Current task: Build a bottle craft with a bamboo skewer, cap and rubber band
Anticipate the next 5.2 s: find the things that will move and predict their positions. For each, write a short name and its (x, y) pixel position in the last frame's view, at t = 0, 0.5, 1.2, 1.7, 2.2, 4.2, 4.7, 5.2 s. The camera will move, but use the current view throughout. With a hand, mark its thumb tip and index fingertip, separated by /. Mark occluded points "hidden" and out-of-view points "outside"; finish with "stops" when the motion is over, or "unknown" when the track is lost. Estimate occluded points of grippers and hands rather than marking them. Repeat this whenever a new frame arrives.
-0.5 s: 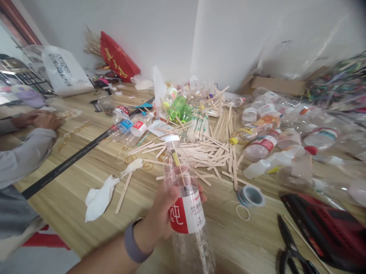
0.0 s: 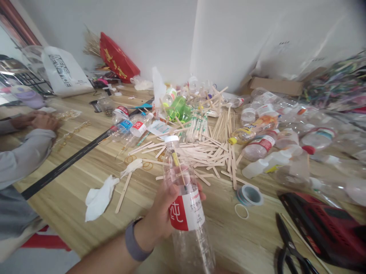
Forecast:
clear red-labeled bottle with white cap and bamboo skewer: (186, 212) (188, 216) (182, 208) (169, 194) (166, 187) (174, 198) (178, 204) (180, 205)
thin white string: hidden hidden (226, 212) (276, 205) (281, 205) (294, 214) (257, 231) (273, 258)
left hand: (176, 184)/(187, 174) (181, 181)/(193, 178) (181, 175)/(193, 176) (172, 163)/(183, 169) (166, 158)/(180, 163) (177, 169)/(189, 175) (181, 173)/(192, 179) (183, 175)/(194, 180)

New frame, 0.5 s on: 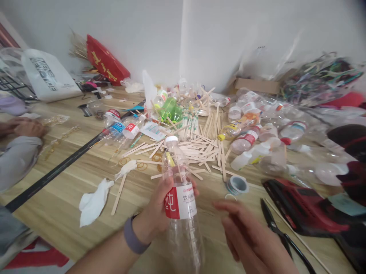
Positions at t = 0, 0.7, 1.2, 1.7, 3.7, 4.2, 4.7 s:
clear red-labeled bottle with white cap and bamboo skewer: (181, 205) (176, 201) (163, 189) (160, 184) (168, 193) (172, 197) (174, 198)
thin white string: hidden (213, 197) (254, 188) (258, 187) (268, 193) (238, 209) (250, 228)
left hand: (173, 175)/(185, 172) (173, 170)/(185, 171) (165, 160)/(175, 165) (159, 156)/(173, 160) (169, 165)/(181, 170) (174, 169)/(184, 174) (175, 171)/(187, 175)

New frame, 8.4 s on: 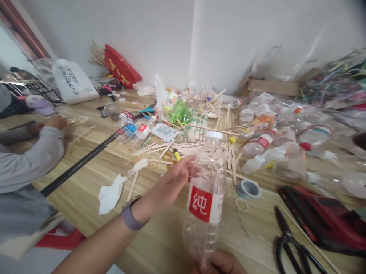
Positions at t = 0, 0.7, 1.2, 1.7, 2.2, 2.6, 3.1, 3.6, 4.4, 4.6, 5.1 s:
yellow rubber band: hidden hidden (154, 162) (189, 253) (200, 257) (208, 267) (208, 264) (206, 251) (208, 244) (206, 248) (205, 247)
left hand: (187, 167)/(197, 157) (153, 169)/(155, 174) (155, 161)/(152, 165) (186, 243)/(186, 249) (201, 249)/(198, 256) (209, 257)/(206, 266) (207, 257)/(203, 260) (206, 252)/(203, 250) (205, 254)/(201, 254) (203, 250)/(197, 257) (200, 242)/(196, 260)

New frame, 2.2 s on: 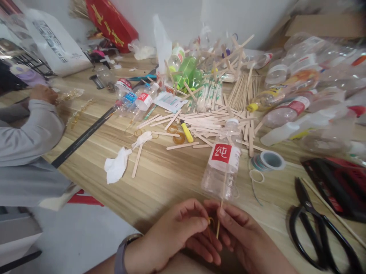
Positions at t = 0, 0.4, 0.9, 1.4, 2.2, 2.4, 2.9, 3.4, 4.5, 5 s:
yellow rubber band: (210, 225) (220, 234) (219, 231) (218, 219) (219, 213) (217, 216) (216, 215) (210, 221) (208, 216) (207, 202)
left hand: (212, 218)/(208, 222) (222, 226)/(217, 232) (219, 225)/(214, 226) (218, 220)/(213, 217) (217, 223)/(211, 220) (214, 219)/(207, 222) (211, 211)/(206, 225) (209, 209)/(203, 227) (205, 215)/(198, 244) (192, 198)/(195, 206)
right hand: (215, 207)/(202, 207) (216, 209)/(202, 205) (214, 221)/(207, 227) (219, 214)/(224, 228) (228, 208)/(234, 223) (226, 209)/(230, 226) (224, 210)/(228, 229) (217, 237)/(212, 250) (207, 207)/(205, 219) (211, 210)/(211, 223)

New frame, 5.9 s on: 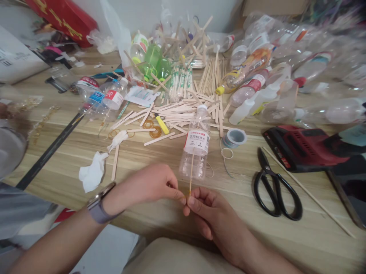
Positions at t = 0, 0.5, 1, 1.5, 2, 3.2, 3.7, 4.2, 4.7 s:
clear red-labeled bottle with white cap and bamboo skewer: (196, 143) (197, 142) (196, 142) (194, 141) (195, 141) (196, 144) (200, 140) (194, 140) (187, 138)
yellow rubber band: (188, 197) (189, 195) (189, 194) (191, 195) (197, 200) (190, 195) (194, 198) (188, 185) (193, 189)
left hand: (184, 194)/(170, 204) (196, 191)/(189, 204) (198, 193)/(186, 199) (198, 189)/(187, 192) (199, 189)/(190, 197) (193, 191)/(187, 205) (191, 212)/(191, 218) (176, 184)/(180, 190) (199, 192)/(193, 207)
right hand: (185, 194)/(189, 209) (184, 199)/(185, 210) (188, 194)/(184, 198) (193, 205)/(196, 213) (207, 204)/(206, 222) (184, 203)/(180, 206) (187, 186)/(190, 198) (188, 190)/(192, 202) (190, 189)/(193, 202)

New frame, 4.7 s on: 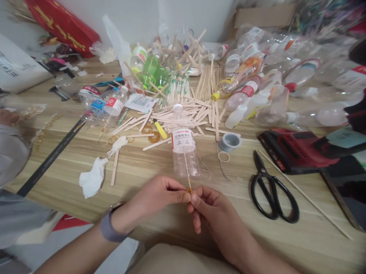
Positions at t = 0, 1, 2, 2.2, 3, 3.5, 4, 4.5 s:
clear red-labeled bottle with white cap and bamboo skewer: (184, 142) (175, 144) (181, 146) (181, 146) (186, 144) (184, 145) (175, 146) (184, 146)
yellow rubber band: (190, 193) (187, 196) (184, 201) (186, 205) (187, 201) (184, 191) (184, 194) (187, 198)
left hand: (195, 195)/(191, 211) (194, 191)/(185, 202) (185, 196)/(179, 209) (185, 196)/(181, 207) (182, 218)/(183, 212) (175, 192)/(179, 199) (192, 197)/(185, 211) (195, 196)/(190, 204)
right hand: (187, 192)/(191, 205) (188, 203)/(191, 209) (189, 216)/(183, 225) (180, 226)/(172, 214) (182, 191)/(187, 205) (182, 195)/(188, 206) (182, 196)/(191, 206) (183, 199)/(189, 204)

